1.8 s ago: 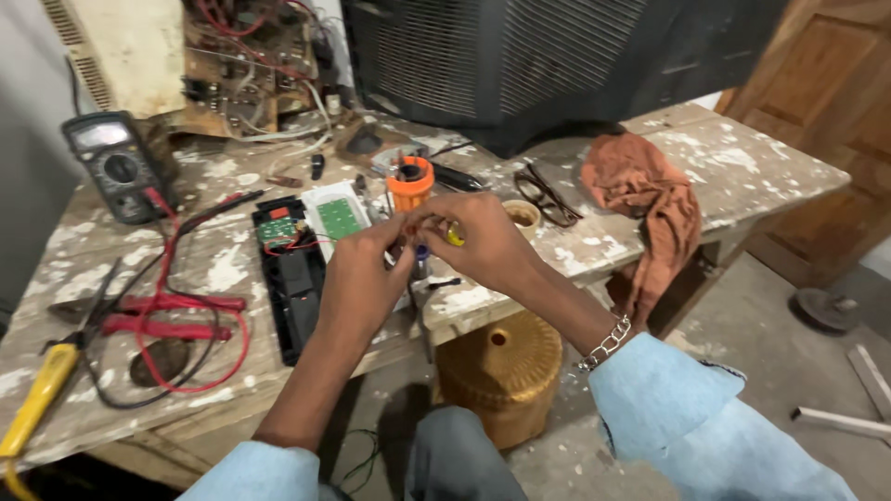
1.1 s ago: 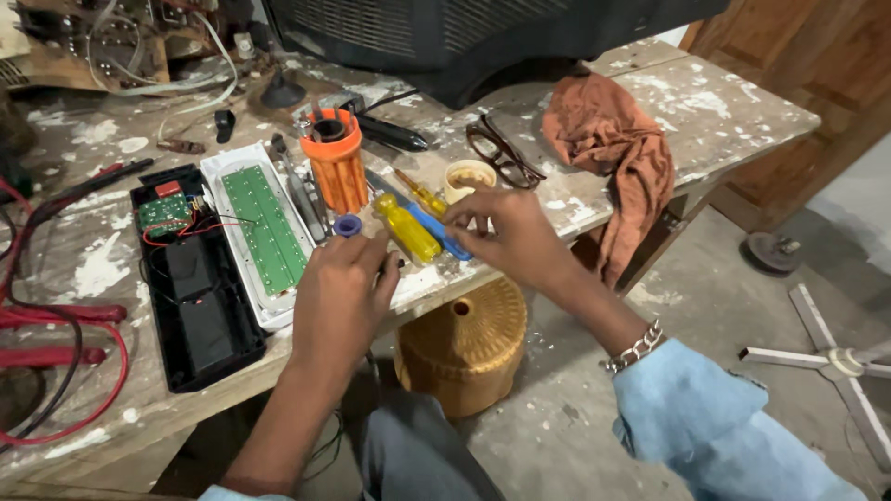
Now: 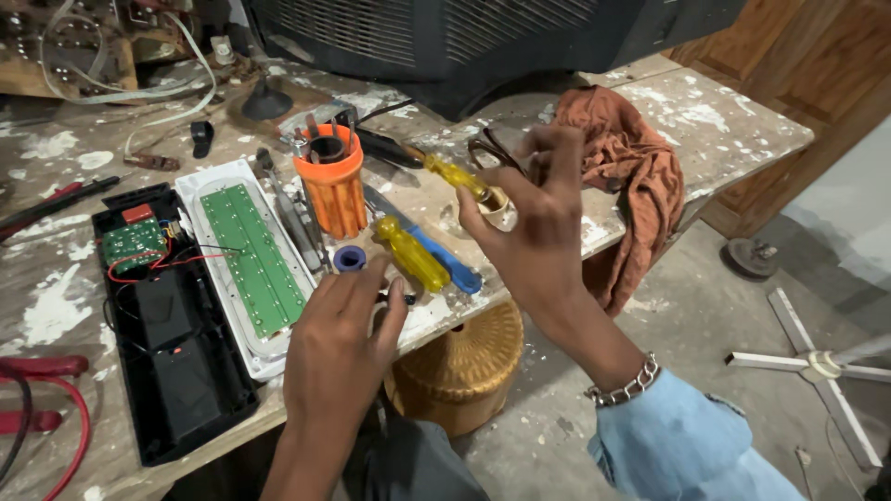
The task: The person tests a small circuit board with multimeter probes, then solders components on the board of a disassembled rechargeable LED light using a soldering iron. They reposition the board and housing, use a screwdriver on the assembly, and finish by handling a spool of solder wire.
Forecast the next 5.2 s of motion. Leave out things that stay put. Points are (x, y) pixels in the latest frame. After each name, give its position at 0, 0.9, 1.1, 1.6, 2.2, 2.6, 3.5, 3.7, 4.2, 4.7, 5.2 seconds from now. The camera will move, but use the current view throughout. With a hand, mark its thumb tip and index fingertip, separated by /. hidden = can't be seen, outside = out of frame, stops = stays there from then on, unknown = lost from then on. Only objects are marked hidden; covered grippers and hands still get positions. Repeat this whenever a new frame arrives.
small yellow tester screwdriver: (448, 171) (370, 348) (382, 351) (386, 347) (370, 343) (368, 336) (370, 326) (340, 327) (301, 338) (321, 335) (360, 308)
left hand: (396, 289)/(381, 255) (384, 315)/(370, 254) (378, 316)/(380, 256) (381, 310)/(382, 254) (378, 296)/(369, 248) (375, 300)/(364, 245) (375, 311)/(367, 239) (361, 318)/(349, 240) (353, 312)/(341, 243) (357, 309)/(346, 241) (374, 298)/(364, 241)
right hand: (464, 192)/(482, 182) (442, 307)/(445, 286) (508, 266)/(508, 256) (507, 256)/(504, 244) (504, 261)/(500, 249) (506, 256)/(504, 248) (519, 233)/(521, 222) (514, 214)/(520, 205) (521, 209)/(528, 206) (535, 207)/(538, 206) (535, 209)/(534, 206)

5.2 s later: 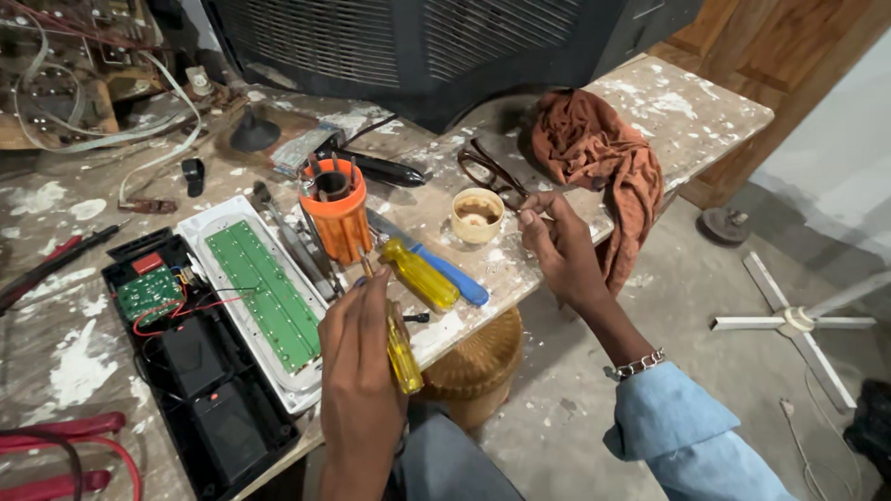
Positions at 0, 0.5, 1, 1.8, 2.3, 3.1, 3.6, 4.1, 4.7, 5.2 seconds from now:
small yellow tester screwdriver: (397, 347) (405, 346) (406, 343) (353, 359) (196, 378) (170, 391) (171, 392) (179, 391) (212, 389) (247, 391)
small black plastic bracket: (416, 317) (416, 317) (416, 317) (416, 317) (416, 317) (416, 317) (400, 312) (398, 313) (398, 310) (391, 306)
left hand: (393, 323)/(380, 274) (380, 338)/(382, 272) (385, 330)/(381, 268) (359, 336)/(333, 270) (206, 335)/(165, 286) (180, 359)/(138, 313) (179, 352)/(145, 311) (187, 350)/(159, 311) (221, 346)/(191, 305) (249, 363)/(226, 306)
right hand: (525, 217)/(525, 214) (523, 222)/(522, 216) (518, 227)/(518, 217) (572, 210)/(570, 204) (504, 233)/(504, 221) (449, 239)/(430, 230) (424, 325)/(412, 312) (426, 324)/(412, 313) (435, 330)/(417, 314) (411, 330)/(412, 318)

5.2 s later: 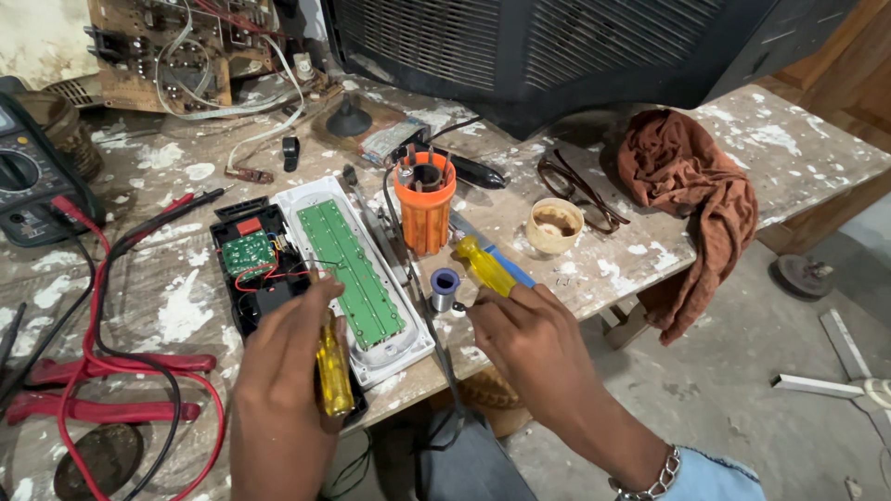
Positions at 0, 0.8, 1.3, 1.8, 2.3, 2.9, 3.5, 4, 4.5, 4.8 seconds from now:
small yellow tester screwdriver: (331, 365) (338, 365) (321, 386) (270, 404) (305, 401) (296, 402) (261, 378) (262, 382) stops
small black plastic bracket: (461, 306) (388, 311) (383, 329) (341, 341) (344, 322) (310, 253) (285, 221) stops
left hand: (334, 338)/(325, 282) (378, 320)/(372, 294) (364, 337)/(353, 331) (314, 348)/(308, 333) (336, 347)/(323, 339) (318, 338)/(304, 330) (277, 331)/(259, 316) stops
right hand: (480, 333)/(483, 322) (409, 332)/(405, 308) (397, 317)/(394, 308) (352, 356)/(344, 330) (359, 323)/(351, 310) (314, 239)/(315, 242) (276, 208)/(288, 212) (281, 213)/(295, 224) (285, 218)/(299, 225) (285, 219)/(297, 225)

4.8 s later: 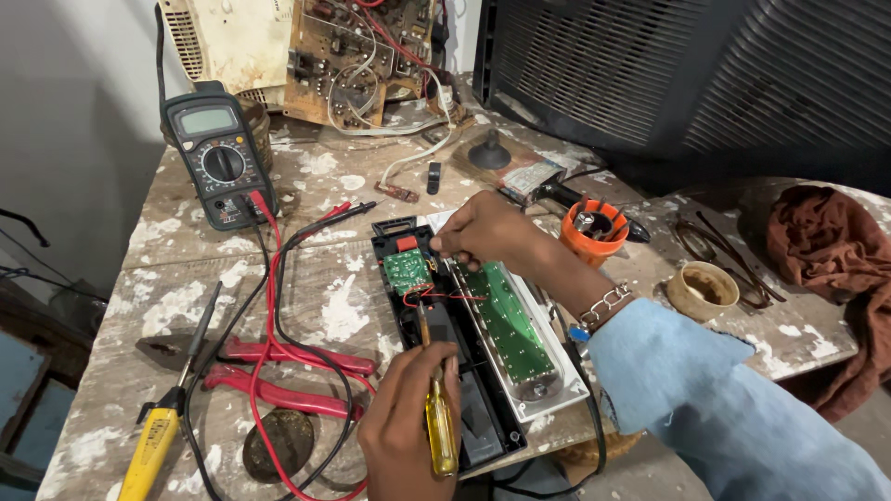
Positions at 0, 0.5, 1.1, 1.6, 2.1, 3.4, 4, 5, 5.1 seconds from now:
small yellow tester screwdriver: (437, 412) (437, 413) (436, 414) (438, 411) (438, 410) (435, 333) (435, 297) (431, 304) (431, 305)
left hand: (451, 364)/(444, 346) (452, 364)/(445, 347) (452, 364)/(445, 347) (451, 364)/(444, 347) (450, 366)/(444, 347) (446, 294)/(448, 274) (447, 279)/(442, 262) (443, 286)/(437, 264) (443, 286)/(435, 265)
right hand: (432, 246)/(439, 251) (436, 245)/(438, 247) (439, 247)/(441, 245) (442, 251)/(435, 240) (439, 259)/(431, 242) (458, 242)/(456, 237) (465, 240)/(459, 231) (442, 236)/(434, 228) (441, 235)/(431, 227)

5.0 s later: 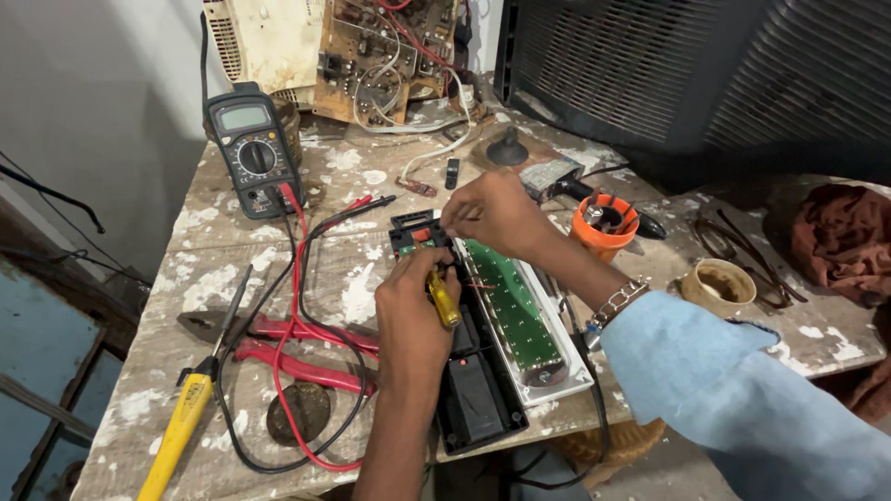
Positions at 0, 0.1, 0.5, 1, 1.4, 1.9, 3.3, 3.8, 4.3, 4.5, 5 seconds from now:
small yellow tester screwdriver: (439, 292) (439, 292) (440, 294) (439, 294) (439, 294) (438, 294) (500, 190) (466, 176) stops
right hand: (454, 229)/(447, 221) (453, 229)/(444, 220) (454, 231)/(442, 224) (457, 230)/(441, 225) (458, 228)/(441, 227) (455, 225)/(444, 217) (505, 183)/(502, 162) (468, 162)/(471, 155) (459, 170)/(464, 164) (456, 169)/(461, 153) (457, 171)/(460, 163)

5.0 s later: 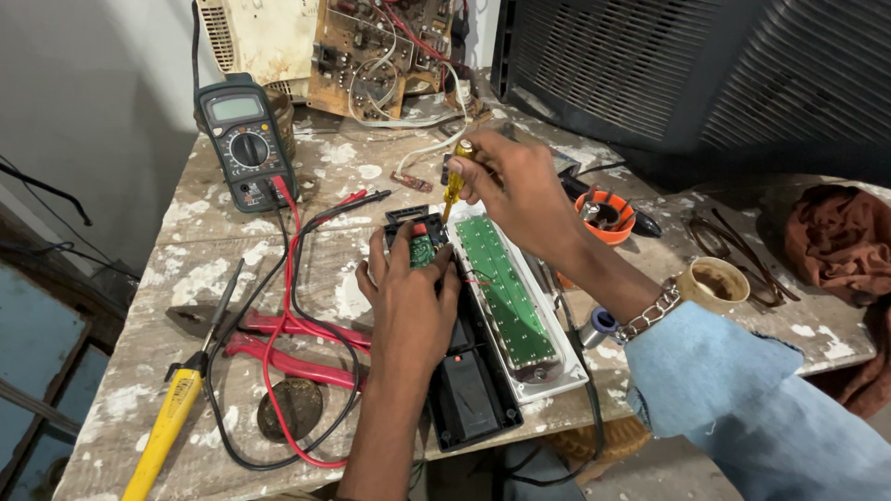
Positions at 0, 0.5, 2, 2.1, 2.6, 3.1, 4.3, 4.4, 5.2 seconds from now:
small yellow tester screwdriver: (457, 175) (455, 175) (425, 186) (427, 183) (436, 174) (445, 174) (440, 185) (439, 184) (432, 182)
right hand: (452, 166)/(455, 158) (452, 162)/(457, 154) (417, 193)/(389, 149) (416, 191)/(392, 145) (414, 188)/(411, 135) (433, 179)/(452, 156) (424, 168)/(428, 141) (428, 163)/(424, 132) (413, 179)/(417, 155)

